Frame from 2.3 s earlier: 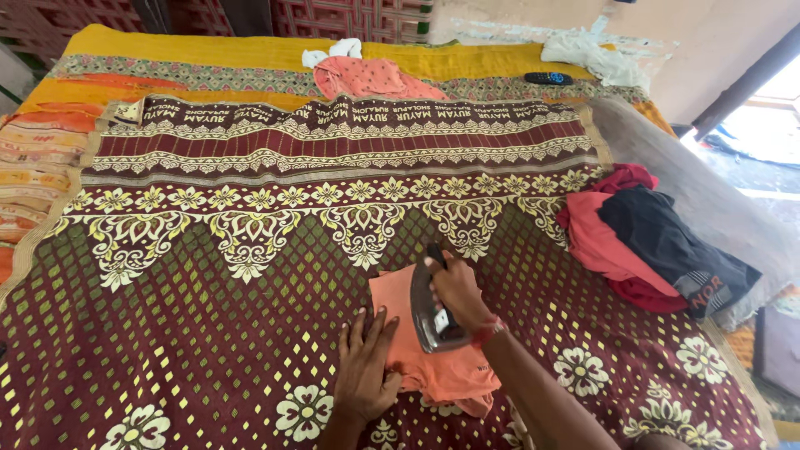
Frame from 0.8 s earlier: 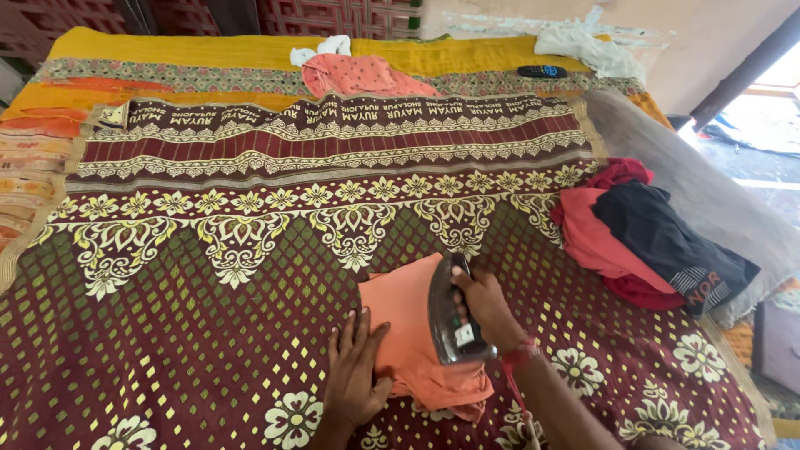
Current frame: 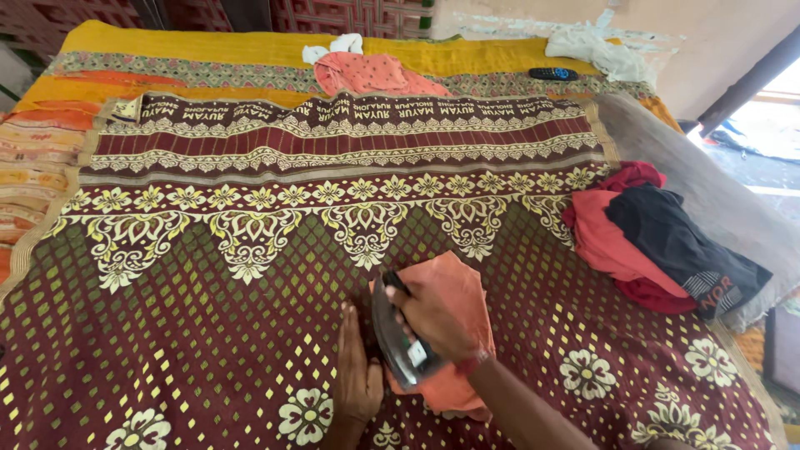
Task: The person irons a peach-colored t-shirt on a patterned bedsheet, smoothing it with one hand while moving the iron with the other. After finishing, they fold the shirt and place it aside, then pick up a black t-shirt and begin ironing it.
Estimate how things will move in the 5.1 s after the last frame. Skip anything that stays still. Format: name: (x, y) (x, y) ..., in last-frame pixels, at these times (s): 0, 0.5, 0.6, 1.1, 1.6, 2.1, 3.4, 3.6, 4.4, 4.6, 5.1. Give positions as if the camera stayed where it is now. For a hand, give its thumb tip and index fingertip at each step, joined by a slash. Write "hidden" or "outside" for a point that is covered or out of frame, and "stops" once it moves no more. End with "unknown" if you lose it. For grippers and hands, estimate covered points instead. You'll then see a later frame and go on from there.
clothes iron with black handle: (402, 335) (442, 283) (457, 289) (448, 356) (449, 310) (461, 308) (472, 361) (444, 377) (488, 375) (488, 345) (488, 339)
left hand: (371, 362)/(351, 311) (399, 354)/(388, 310) (399, 353)/(388, 310) (391, 346)/(382, 307) (443, 389)/(443, 351) (438, 379)/(441, 349) (390, 299)/(381, 260) (393, 297)/(382, 278) (456, 284)/(461, 260) stops
right hand: (389, 290)/(390, 304) (433, 240)/(436, 254) (448, 244)/(452, 257) (442, 311)/(440, 321) (445, 260)/(443, 270) (457, 266)/(455, 273) (459, 339)/(459, 343) (426, 382)/(408, 359) (479, 335)/(488, 346) (489, 300)/(491, 317) (483, 290)/(488, 308)

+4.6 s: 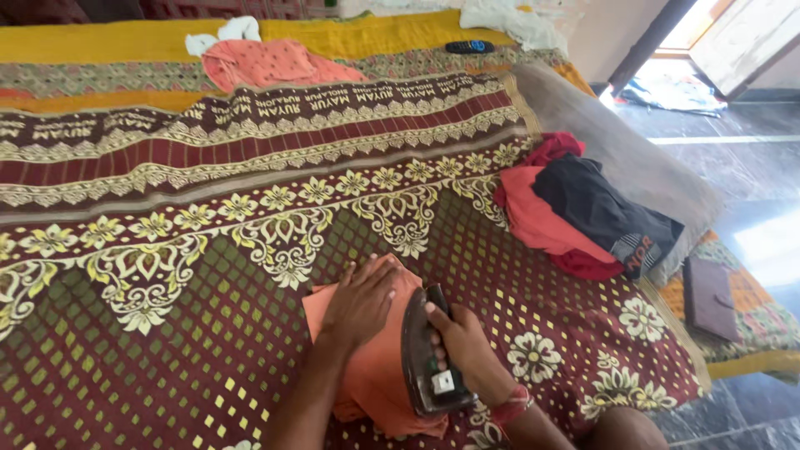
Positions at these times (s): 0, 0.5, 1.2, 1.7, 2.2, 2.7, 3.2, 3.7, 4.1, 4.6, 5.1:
clothes iron with black handle: (434, 355) (433, 348) (427, 336) (419, 404) (390, 433) (422, 423) (518, 364) (528, 341) (539, 344) stops
peach t-shirt: (378, 352) (378, 352) (378, 352) (378, 352) (378, 352) (378, 352) (378, 352) (378, 352) (378, 352) (383, 346) (394, 341)
left hand: (393, 294)/(395, 266) (392, 297)/(395, 268) (392, 292)/(395, 262) (389, 287)/(394, 263) (389, 281)/(396, 264) (380, 333)/(363, 300) (377, 332)/(358, 298) (377, 332)/(356, 298) (372, 330)/(353, 298) (394, 344)/(360, 302) (356, 320)/(332, 301)
right hand: (428, 308)/(433, 325) (421, 298)/(429, 315) (427, 285)/(430, 304) (408, 361)/(415, 371) (382, 440)/(374, 418) (423, 416)/(426, 411) (543, 321)/(537, 335) (555, 310)/(545, 307) (415, 361)/(441, 344) (411, 337)/(425, 343) (429, 333)/(425, 307)

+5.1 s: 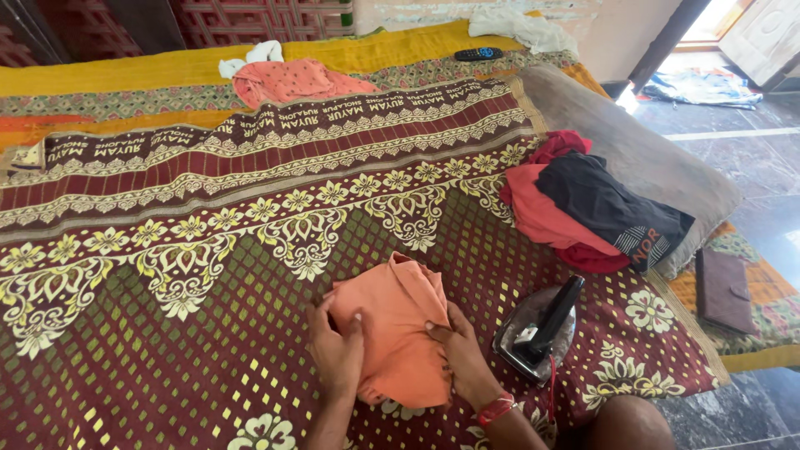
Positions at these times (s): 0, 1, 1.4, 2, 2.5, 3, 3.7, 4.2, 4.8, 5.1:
peach t-shirt: (394, 331) (621, 269) (662, 313) (664, 320) (650, 331) stops
black printed t-shirt: (612, 207) (612, 207) (612, 207) (612, 207) (612, 207) (620, 200) (475, 267) (403, 327) (361, 351) (365, 362)
left hand: (359, 313)/(337, 295) (563, 249)/(557, 209) (606, 271)/(616, 251) (596, 280)/(591, 275) (591, 232)/(586, 210) (590, 189)/(571, 176) (408, 228)/(416, 209) (328, 345)/(314, 322) (295, 352)/(291, 343) (298, 390)/(300, 379)
right hand: (428, 324)/(426, 300) (655, 285)/(654, 257) (689, 327)/(693, 304) (684, 336)/(742, 309) (613, 239)/(624, 219) (641, 212)/(642, 200) (509, 247)/(510, 240) (413, 374)/(413, 366) (419, 342)/(431, 319) (432, 343)/(428, 330)

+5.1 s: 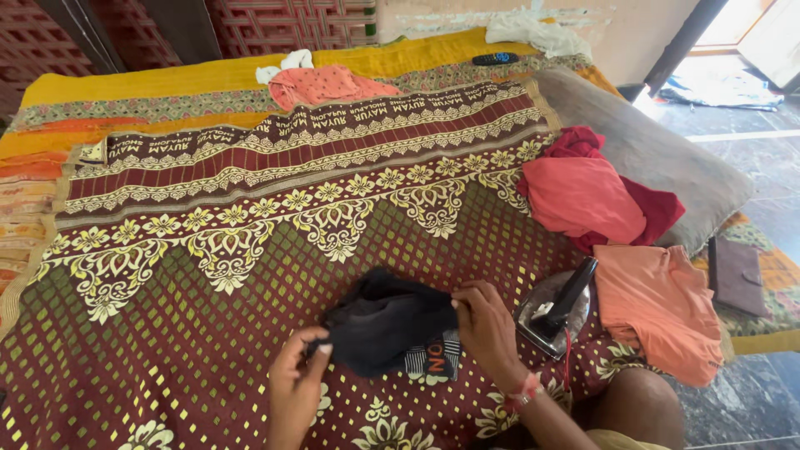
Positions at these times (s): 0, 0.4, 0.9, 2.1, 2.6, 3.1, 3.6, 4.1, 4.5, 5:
black printed t-shirt: (390, 325) (440, 406) (459, 336) (459, 313) (608, 159) (564, 129) (336, 279) (342, 282) (376, 226) (388, 222)
left hand: (331, 345)/(333, 336) (431, 412)/(424, 358) (370, 334)/(376, 299) (332, 283)/(336, 256) (580, 265)/(548, 212) (565, 180)/(554, 151) (231, 339)/(223, 342) (258, 345)/(235, 326) (278, 225)/(271, 231) (272, 263)/(270, 259)
right hand: (452, 308)/(449, 296) (456, 362)/(447, 342) (566, 313)/(547, 302) (592, 266)/(579, 236) (695, 49)/(668, 54) outside (379, 261)/(380, 235) (467, 310)/(475, 275) (519, 169)/(517, 165) (534, 247)/(538, 236)

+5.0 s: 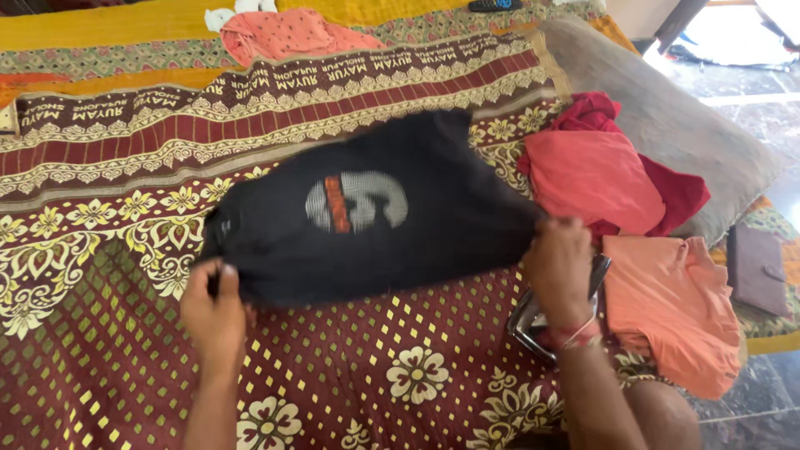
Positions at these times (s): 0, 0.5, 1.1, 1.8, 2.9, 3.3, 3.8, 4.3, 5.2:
clothes iron with black handle: (550, 312) (550, 312) (550, 312) (550, 312) (477, 304) (435, 309) (423, 294) (443, 286) (477, 263)
black printed t-shirt: (369, 212) (356, 290) stops
left hand: (231, 266)/(228, 261) (260, 379)/(250, 345) (381, 396)/(369, 375) (505, 356)/(490, 308) (401, 319)/(399, 293) (385, 309)/(372, 282) (385, 307)/(362, 278) (392, 315)/(363, 280) (391, 315)/(362, 279)
right hand: (537, 240)/(542, 228) (468, 337)/(465, 312) (458, 377)/(461, 369) (572, 313)/(591, 305) (477, 277)/(476, 286) (423, 286)/(430, 297) (407, 267)/(426, 279) (427, 258)/(447, 268) (464, 235)/(476, 244)

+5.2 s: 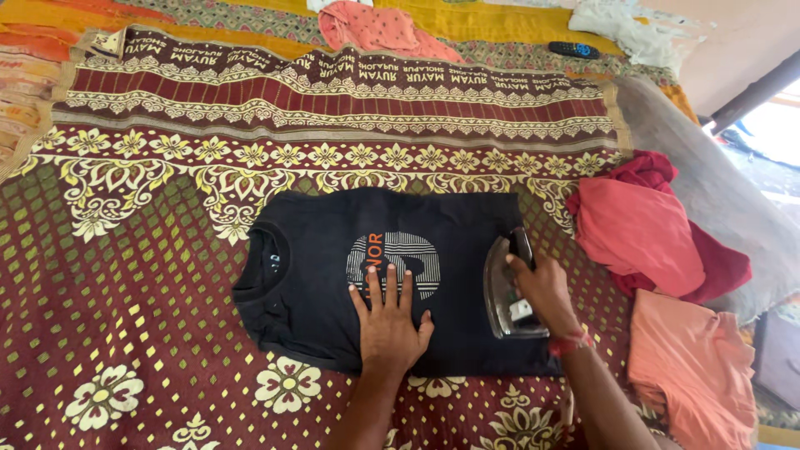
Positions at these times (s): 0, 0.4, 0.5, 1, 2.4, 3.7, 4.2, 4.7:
clothes iron with black handle: (514, 288) (536, 332) (536, 323) (534, 291) (499, 275) (464, 232) (456, 227) (488, 217)
left hand: (425, 314)/(404, 273) (425, 315)/(405, 273) (424, 313)/(404, 272) (427, 315)/(407, 273) (428, 315)/(407, 273) (390, 194)/(372, 171) (395, 219)/(396, 185) (431, 222)/(420, 193)
right hand: (511, 257)/(519, 269) (536, 302)/(544, 318) (535, 291)/(543, 311) (534, 259)/(538, 273) (493, 246)/(503, 264) (458, 207)/(469, 221) (449, 199)/(460, 211) (483, 189)/(495, 201)

